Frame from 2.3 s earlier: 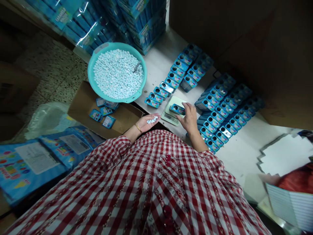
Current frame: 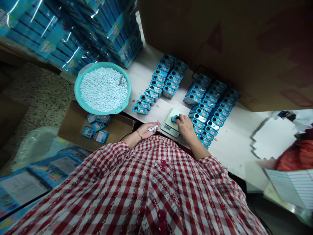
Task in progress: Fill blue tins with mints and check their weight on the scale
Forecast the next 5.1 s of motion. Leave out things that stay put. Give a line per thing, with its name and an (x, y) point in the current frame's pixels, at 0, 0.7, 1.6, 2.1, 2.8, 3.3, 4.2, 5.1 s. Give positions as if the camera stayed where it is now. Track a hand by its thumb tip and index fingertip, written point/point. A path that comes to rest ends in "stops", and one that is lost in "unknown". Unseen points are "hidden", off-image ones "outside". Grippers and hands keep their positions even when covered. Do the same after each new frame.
handful of white mints: (153, 129) (151, 127) (155, 126) (162, 127) (165, 122) (155, 124) (154, 124) (164, 125)
left hand: (156, 126)/(159, 122) (153, 124)/(156, 120) (157, 124)/(161, 120) (165, 125)/(170, 121) (167, 121)/(171, 117) (157, 122)/(161, 118) (155, 119)/(160, 117) (167, 120)/(172, 118)
right hand: (179, 122)/(176, 122) (187, 122)/(185, 119) (183, 121)/(181, 119) (168, 127)/(166, 121) (179, 120)/(175, 118) (189, 120)/(186, 118) (183, 124)/(182, 116) (169, 125)/(166, 123)

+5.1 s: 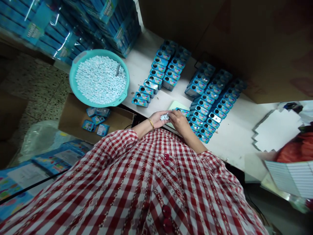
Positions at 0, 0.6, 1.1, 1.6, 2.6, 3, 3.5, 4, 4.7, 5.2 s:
blue mint tin: (182, 112) (182, 112) (182, 112) (182, 112) (182, 112) (182, 112) (182, 112) (182, 112) (179, 111) (167, 87)
handful of white mints: (165, 117) (162, 117) (150, 125) (158, 120) (147, 126) (150, 124) (151, 124) (153, 123) (152, 117) (142, 117)
left hand: (168, 112)/(173, 110) (164, 112)/(169, 110) (153, 119)/(158, 118) (161, 114)/(165, 113) (151, 121)/(157, 119) (154, 119)/(158, 116) (155, 118)/(158, 117) (155, 118)/(160, 117) (154, 111)/(156, 112) (144, 111)/(145, 112)
right hand: (169, 117)/(166, 115) (175, 113)/(172, 110) (155, 126)/(152, 123) (165, 119)/(163, 119) (151, 127)/(149, 127) (154, 126)/(150, 124) (155, 125)/(151, 124) (169, 117)/(165, 117) (181, 113)/(181, 107) (180, 90)/(180, 86)

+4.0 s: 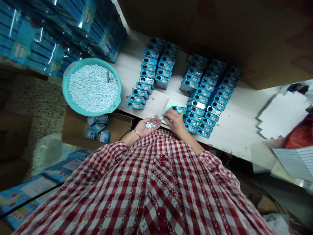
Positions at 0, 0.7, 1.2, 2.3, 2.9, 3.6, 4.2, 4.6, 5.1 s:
blue mint tin: (179, 110) (175, 109) (160, 86) stops
handful of white mints: (150, 125) (148, 119) (139, 120) (143, 126) (143, 128) (148, 123) (145, 128) (147, 128) (157, 119)
left hand: (152, 119)/(156, 118) (150, 112)/(151, 114) (139, 114)/(141, 115) (145, 119)/(153, 116) (146, 120)/(152, 118) (150, 118)/(156, 116) (147, 119)/(155, 117) (150, 120)/(153, 118) (159, 114)/(161, 113)
right hand: (164, 117)/(161, 117) (177, 111)/(177, 105) (173, 88)/(173, 83) (146, 126)/(144, 125) (147, 128)/(145, 127) (172, 111)/(168, 109) (147, 128)/(144, 127) (150, 128)/(145, 127) (163, 115)/(161, 115)

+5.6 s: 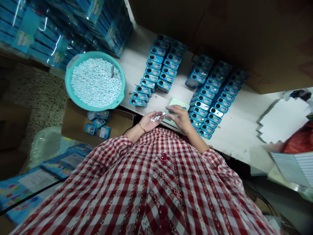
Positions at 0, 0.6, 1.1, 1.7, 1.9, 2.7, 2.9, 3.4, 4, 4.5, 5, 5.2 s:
blue mint tin: (177, 110) (169, 102) (161, 91) stops
blue mint tin: (193, 82) (193, 82) (194, 81) (176, 107) (176, 112) stops
handful of white mints: (156, 119) (141, 119) (140, 118) (154, 122) (158, 122) (144, 132) (148, 132) (148, 132) (163, 129) (163, 127) hidden hidden
left hand: (156, 112)/(161, 112) (143, 117)/(145, 112) (143, 116)/(144, 111) (153, 117)/(156, 115) (156, 117)/(161, 116) (148, 125)/(148, 126) (152, 125)/(153, 126) (152, 125)/(153, 126) (163, 124)/(168, 125) (161, 120)/(168, 119) (157, 125)/(165, 124) (157, 124)/(167, 124)
right hand: (168, 112)/(167, 108) (170, 105)/(170, 99) (194, 81)/(193, 78) (181, 109)/(177, 108) (171, 119)/(168, 115) (147, 133)/(143, 130) (149, 132)/(147, 130) (149, 133)/(147, 132) (176, 112)/(172, 110) (168, 126)/(163, 124) (162, 135)/(158, 135) (166, 131)/(162, 131)

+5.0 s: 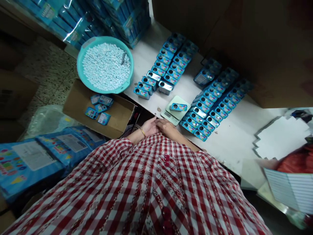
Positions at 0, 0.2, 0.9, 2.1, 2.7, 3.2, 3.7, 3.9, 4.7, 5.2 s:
blue mint tin: (179, 107) (179, 107) (179, 107) (179, 107) (179, 107) (179, 107) (179, 107) (179, 107) (179, 107) (161, 93)
handful of white mints: hidden hidden hidden hidden hidden hidden (154, 121) (154, 121) (151, 120) (147, 121)
left hand: (156, 117)/(164, 118) (156, 116)/(165, 118) (146, 111)/(153, 111) (117, 116)/(121, 114) (123, 91)/(126, 88) (149, 116)/(151, 114) (155, 117)/(158, 117) (156, 117)/(158, 117) (153, 117)/(156, 114) (150, 118)/(152, 113)
right hand: (159, 127)/(154, 127) (164, 124)/(160, 124) (179, 105)/(176, 103) (119, 76)/(118, 76) (120, 95)/(118, 96) (143, 123)/(142, 127) (177, 109)/(172, 107) (178, 107)/(173, 106) (188, 108)/(188, 103) (162, 99)/(162, 93)

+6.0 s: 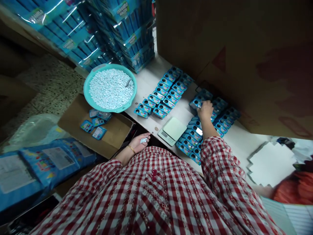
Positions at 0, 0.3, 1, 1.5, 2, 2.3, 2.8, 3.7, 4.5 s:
blue mint tin: (197, 103) (195, 109) (175, 130) (175, 130) (175, 130) (175, 130) (175, 130) (173, 129) (154, 116)
handful of white mints: (144, 140) (145, 141) (147, 142) (146, 141) (146, 141) (149, 140) (156, 141) (147, 136) (143, 137)
left hand: (148, 137)/(149, 133) (150, 137)/(152, 133) (151, 139)/(154, 136) (150, 138)/(152, 135) (149, 137)/(152, 135) (151, 137)/(155, 134) (160, 139)/(163, 136) (150, 134)/(154, 129) (146, 134)/(148, 130)
right hand: (199, 108)/(202, 104) (198, 113)/(199, 108) (186, 133)/(186, 129) (185, 133)/(184, 130) (182, 134)/(180, 130) (174, 130)/(171, 128) (161, 138)/(158, 136) (176, 131)/(176, 125) (202, 102)/(203, 98)

